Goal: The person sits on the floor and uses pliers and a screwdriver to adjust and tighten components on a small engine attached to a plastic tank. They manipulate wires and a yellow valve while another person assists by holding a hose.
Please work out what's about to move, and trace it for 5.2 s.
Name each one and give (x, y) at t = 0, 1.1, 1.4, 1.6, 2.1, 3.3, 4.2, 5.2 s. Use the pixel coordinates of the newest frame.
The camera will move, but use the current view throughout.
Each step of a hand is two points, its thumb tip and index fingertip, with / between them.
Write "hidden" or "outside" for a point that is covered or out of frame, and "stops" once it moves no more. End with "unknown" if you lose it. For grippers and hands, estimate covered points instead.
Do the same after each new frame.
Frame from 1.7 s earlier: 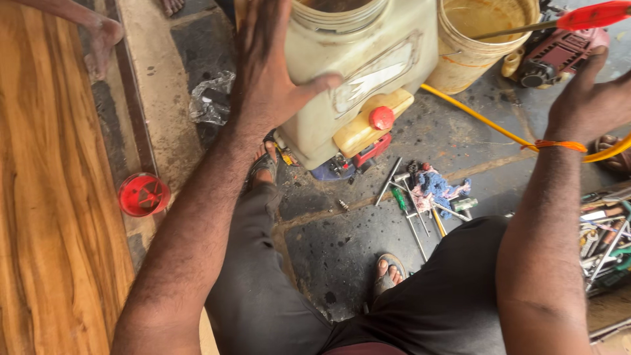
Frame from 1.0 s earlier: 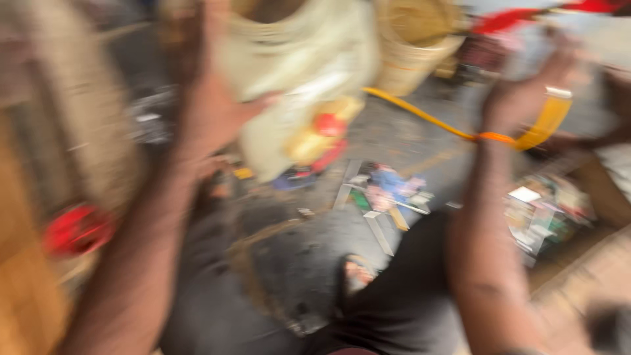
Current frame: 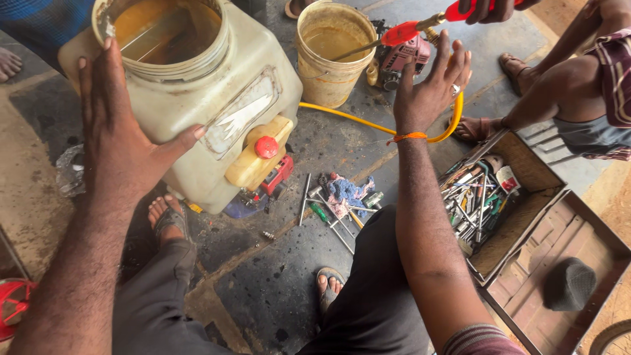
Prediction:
left hand: (202, 135)/(112, 44) (207, 130)/(133, 69) (207, 130)/(134, 70) (207, 131)/(133, 71) (206, 131)/(133, 73) (202, 133)/(109, 59) stops
right hand: (412, 64)/(446, 33) (413, 68)/(392, 53) (411, 63)/(394, 52) (410, 62)/(392, 51) (412, 65)/(395, 54) (415, 65)/(445, 47) (417, 66)/(445, 48) (415, 67)/(450, 43)

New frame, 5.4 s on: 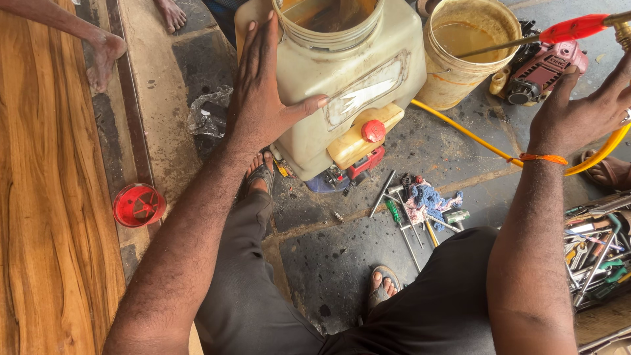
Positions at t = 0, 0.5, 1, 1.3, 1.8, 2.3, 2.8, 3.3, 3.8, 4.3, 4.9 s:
right hand: (570, 82)/outside (572, 80)/outside (570, 80)/(594, 81) (570, 77)/(561, 75) (570, 78)/(551, 67) (568, 78)/(551, 64) (570, 73)/(546, 54) (570, 75)/(550, 58) (571, 78)/(562, 71) (573, 81)/(558, 71) (571, 78)/(553, 67)

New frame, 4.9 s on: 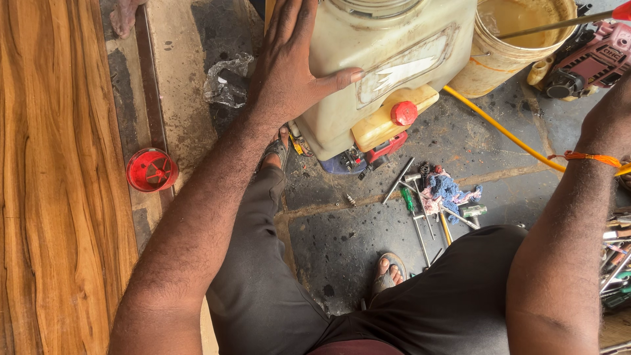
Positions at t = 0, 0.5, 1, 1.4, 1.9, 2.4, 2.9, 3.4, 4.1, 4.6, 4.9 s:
right hand: outside/(612, 58) outside/(615, 58) outside/(621, 72) outside/(619, 70) outside/(618, 63) outside outside outside/(624, 69) outside outside outside

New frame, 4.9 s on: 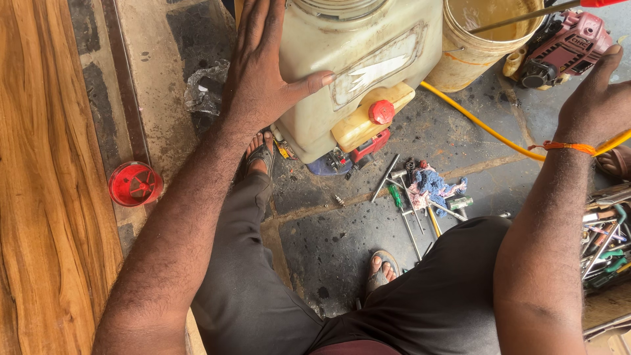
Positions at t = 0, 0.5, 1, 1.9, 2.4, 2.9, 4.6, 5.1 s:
left hand: (323, 82)/outside (323, 83)/outside (325, 85)/outside (322, 88)/(272, 0) (281, 107)/(239, 61) (249, 109)/(224, 82) (293, 148)/(286, 155) (292, 151)/(289, 156)
right hand: (611, 58)/(598, 76) (611, 59)/(592, 65) (610, 55)/(592, 65) (612, 48)/(588, 33) (613, 50)/(602, 54) outside unknown

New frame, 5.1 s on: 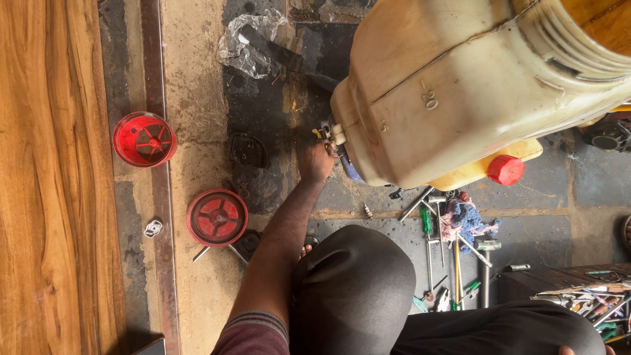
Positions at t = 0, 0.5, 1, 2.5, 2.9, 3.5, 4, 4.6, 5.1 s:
yellow valve lever: (319, 136) (322, 143) (322, 142) (324, 153) stops
left hand: (332, 144)/(325, 148) (324, 163)/(315, 157) (320, 145)/(323, 142) (312, 240)/(314, 240) (301, 249)/(308, 248) (263, 249)/(279, 245) (242, 207)/(253, 188) (389, 129)/(372, 99) (389, 164)/(351, 122)
right hand: (539, 333)/(569, 331) (536, 323)/(565, 319) (540, 323)/(566, 318) unknown

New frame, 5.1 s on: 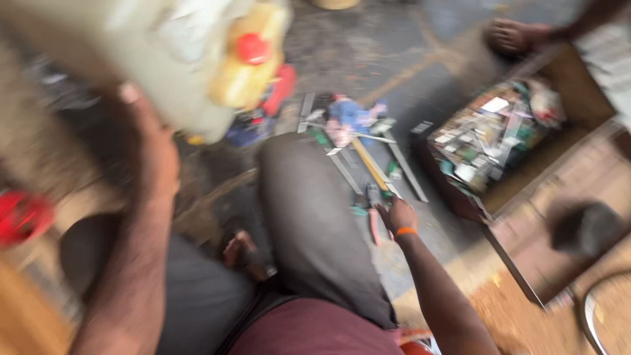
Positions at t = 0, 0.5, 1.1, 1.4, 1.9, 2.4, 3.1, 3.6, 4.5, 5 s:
left hand: (121, 104)/(113, 89) (194, 137)/(204, 142) (210, 135)/(218, 137) (210, 134)/(210, 137) (215, 123)/(223, 129) (192, 137)/(199, 133) (200, 139)/(197, 140) (198, 133)/(206, 135) (194, 132)/(203, 128) (200, 146)/(212, 146)
right hand: (375, 201)/(389, 197) (410, 158)/(415, 143) (431, 126)/(446, 114) (415, 126)/(428, 114) (409, 127)/(422, 115) (285, 160)/(287, 138) (187, 130)/(182, 137) (175, 118)/(167, 122) (178, 116)/(174, 118) (187, 121)/(182, 126)

